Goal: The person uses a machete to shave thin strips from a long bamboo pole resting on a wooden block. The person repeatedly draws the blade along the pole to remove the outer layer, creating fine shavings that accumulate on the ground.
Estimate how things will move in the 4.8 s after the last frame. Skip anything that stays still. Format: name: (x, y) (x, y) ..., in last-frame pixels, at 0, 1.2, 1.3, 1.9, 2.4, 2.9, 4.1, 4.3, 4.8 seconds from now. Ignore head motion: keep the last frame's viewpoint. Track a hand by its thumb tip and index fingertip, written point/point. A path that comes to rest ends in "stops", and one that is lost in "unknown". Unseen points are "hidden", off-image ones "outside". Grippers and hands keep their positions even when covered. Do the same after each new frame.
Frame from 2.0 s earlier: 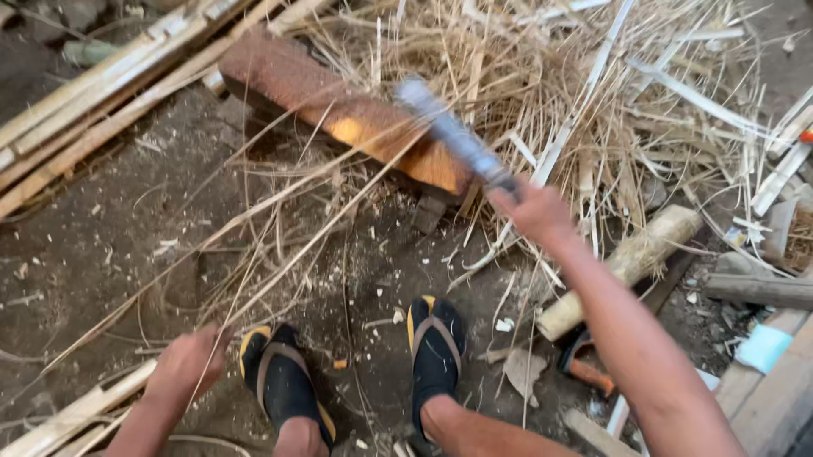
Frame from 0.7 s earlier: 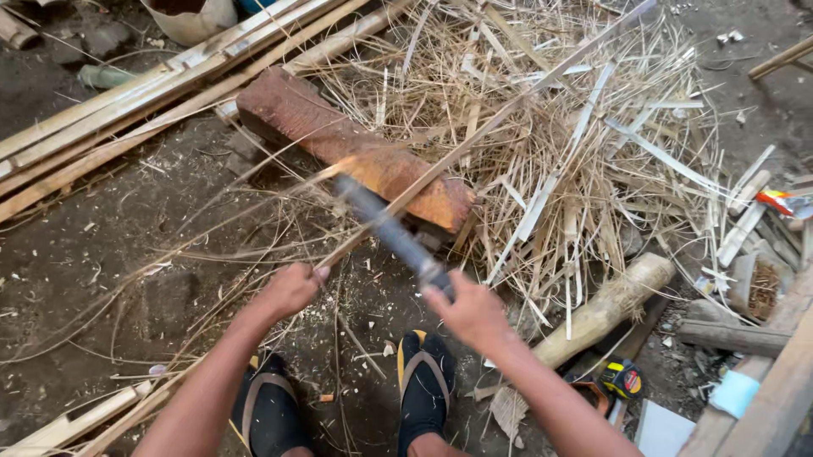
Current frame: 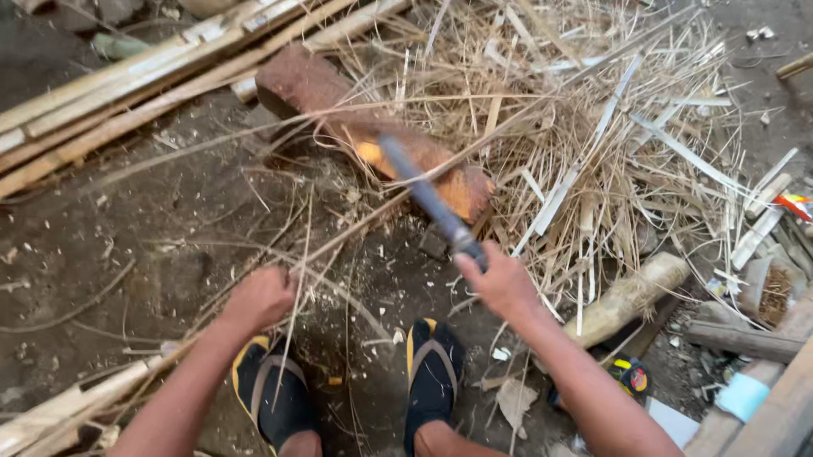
machete with blue-tipped handle: (434, 206) (384, 256) (418, 211) (428, 210) (495, 167) (433, 217) (439, 209) (391, 246) (407, 237)
long thin bamboo strip: (343, 237) (354, 243) (340, 243) (318, 238) (311, 242) (372, 208) (341, 257) (336, 247) (340, 254)
left hand: (294, 275)/(284, 297) (327, 261)/(318, 271) (326, 260)/(318, 268) (296, 261)/(289, 262) (250, 288)/(231, 303) (364, 222)/(361, 222) (310, 277)/(309, 276) (316, 263)/(314, 264) (320, 271)/(319, 265)
right hand: (459, 262)/(478, 265) (429, 296)/(455, 280) (443, 278)/(469, 275) (463, 262)/(481, 271) (514, 215)/(531, 222) (475, 255)/(498, 254) (465, 261)/(483, 267) (426, 299)/(453, 283) (431, 294)/(456, 296)

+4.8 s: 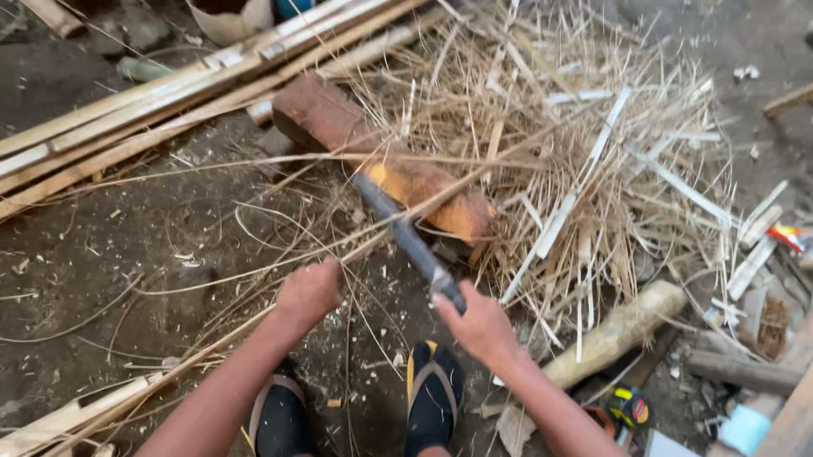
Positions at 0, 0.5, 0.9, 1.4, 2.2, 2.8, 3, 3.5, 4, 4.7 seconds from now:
machete with blue-tipped handle: (412, 244) (423, 225) (473, 194) (504, 187) (503, 184) (503, 196) (403, 248) (386, 263) (486, 198) (429, 224)
long thin bamboo strip: (346, 259) (314, 261) (295, 268) (285, 271) (275, 281) (291, 264) (323, 259) (327, 268) (298, 291) (316, 277)
left hand: (326, 275)/(325, 269) (286, 291)/(273, 297) (225, 318)/(207, 326) (262, 292)/(252, 296) (223, 314)/(211, 323) (245, 309)/(222, 305) (302, 274)/(292, 284) (303, 291)/(296, 303) (247, 335)/(234, 341) (283, 317)/(274, 323)
right hand: (434, 299)/(457, 303) (452, 279)/(476, 286) (491, 250)/(512, 257) (515, 242)/(533, 250) (503, 247)/(521, 261) (522, 248)/(539, 256) (432, 299)/(454, 298) (433, 303)/(458, 296) (497, 255)/(520, 254) (466, 281)/(484, 273)

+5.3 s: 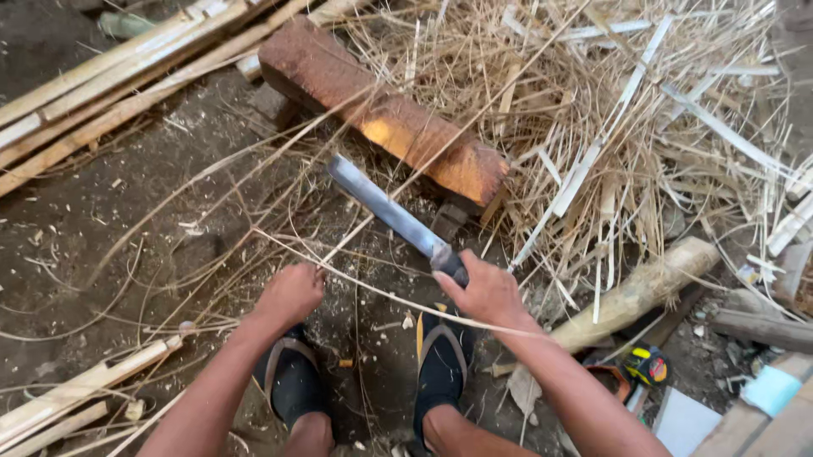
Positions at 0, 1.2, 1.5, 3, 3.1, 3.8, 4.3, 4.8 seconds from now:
machete with blue-tipped handle: (400, 221) (462, 173) (527, 144) (549, 222) (562, 206) (527, 192) (508, 194) (548, 239)
long thin bamboo strip: (330, 254) (339, 248) (328, 258) (314, 280) stops
bunch of long bamboo shavings: (260, 203) (260, 203) (260, 203) (294, 167) (307, 159) (410, 134) (384, 96) (449, 170)
left hand: (322, 277)/(311, 290) (311, 282)/(297, 286) (282, 303)/(269, 308) (330, 210)/(322, 221) (334, 123)/(320, 147) (436, 150)/(384, 151) (396, 93)/(388, 128) (484, 143)/(469, 160)
right hand: (430, 295)/(455, 292) (480, 238)/(504, 239) (530, 210)/(552, 220) (543, 238)/(534, 259) (561, 232)/(548, 252) (517, 213)/(508, 236) (479, 221)/(482, 229) (515, 280)/(513, 277)

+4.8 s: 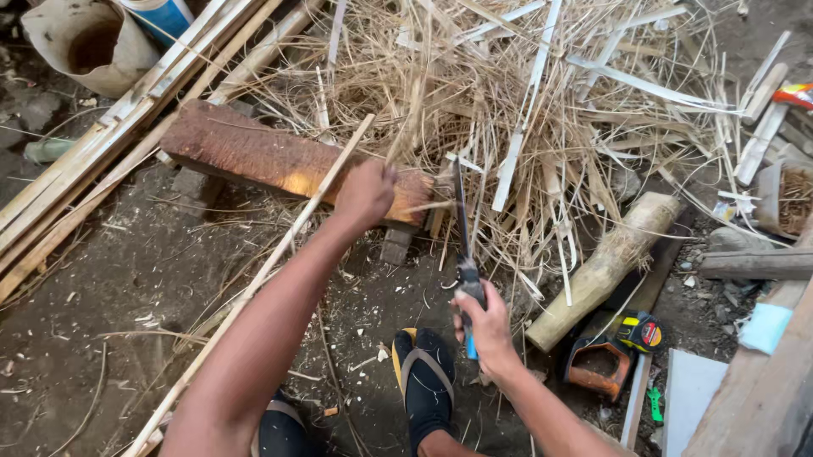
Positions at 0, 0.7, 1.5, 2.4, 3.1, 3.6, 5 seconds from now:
machete with blue-tipped handle: (465, 254) (441, 207) (456, 260) (415, 231) (364, 266) stops
long thin bamboo strip: (254, 286) (254, 286) (254, 286) (131, 349) (18, 404) (18, 404) outside
bunch of long bamboo shavings: (362, 209) (271, 257) (525, 213) hidden hidden hidden hidden
small tuft of bamboo shavings: hidden hidden hidden (249, 308) (209, 317) (253, 304) hidden
left hand: (393, 172)/(388, 190) (383, 217)/(385, 220) (541, 218)/(519, 205) (160, 315)/(155, 324) (199, 388)/(164, 379) (241, 354)/(253, 342) outside
right hand: (455, 299)/(458, 294) (455, 269)/(456, 280) (452, 282)/(451, 297) (408, 289)/(417, 263) (187, 322)/(188, 270) (302, 319)/(278, 309) (192, 314)/(229, 286)

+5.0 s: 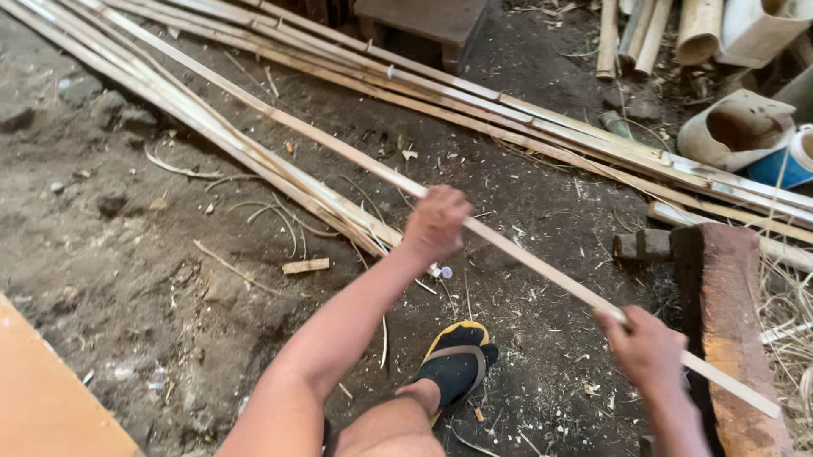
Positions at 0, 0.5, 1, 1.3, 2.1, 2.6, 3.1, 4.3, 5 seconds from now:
long thin bamboo strip: (394, 178) (262, 165) (241, 135) (447, 251) stops
long flat bamboo strip: (508, 137) (508, 137) (508, 137) (508, 137) (585, 185) (754, 285) outside outside outside
left hand: (464, 212)/(472, 209) (406, 241)/(402, 235) (442, 247)/(443, 232) (486, 211)/(488, 207) (530, 168)/(534, 164) (684, 254)/(714, 221) outside/(783, 453) (665, 396)/(694, 335) (614, 305)/(603, 286)
right hand: (601, 307)/(623, 326) (464, 283)/(474, 258) (451, 252)/(461, 233) (491, 212)/(490, 207) (589, 168)/(596, 147) outside outside outside outside

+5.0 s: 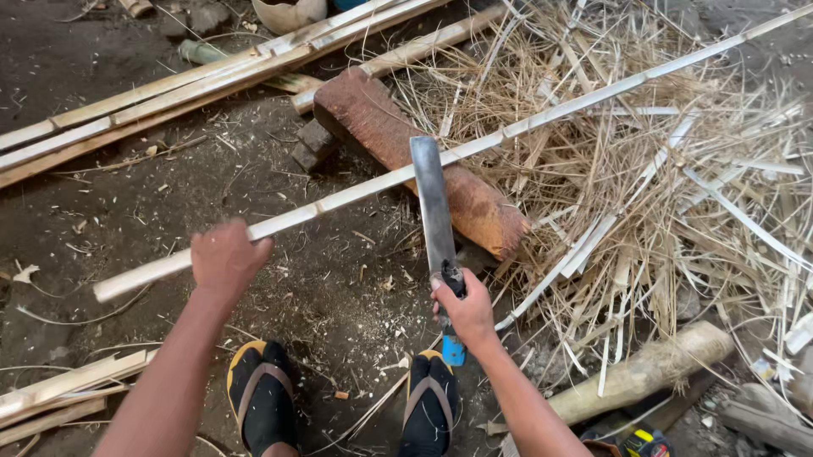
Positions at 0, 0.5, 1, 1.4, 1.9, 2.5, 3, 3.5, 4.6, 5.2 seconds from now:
machete with blue-tipped handle: (437, 235) (424, 218) (372, 200) (389, 172) (322, 209) (187, 309) (382, 180) (354, 175) (402, 156) (372, 167)
long flat bamboo strip: (457, 152) (517, 145) (482, 152) (471, 149) (467, 150) (462, 151) (474, 148) (459, 140) (464, 145) (457, 140)
left hand: (268, 248)/(249, 241) (342, 213)/(339, 198) (460, 168)/(457, 145) (447, 159)/(454, 146) (456, 161)/(461, 146) (452, 157)/(460, 152) (453, 158)/(460, 161) (447, 147)/(455, 147) (468, 181)/(460, 164) (449, 149)/(453, 151)
right hand: (436, 282)/(438, 282) (418, 254)/(422, 258) (385, 254)/(393, 266) (384, 247)/(387, 256) (356, 249)/(361, 258) (270, 324)/(279, 313) (408, 239)/(410, 242) (376, 238)/(380, 243) (394, 240)/(394, 240) (373, 238)/(378, 239)

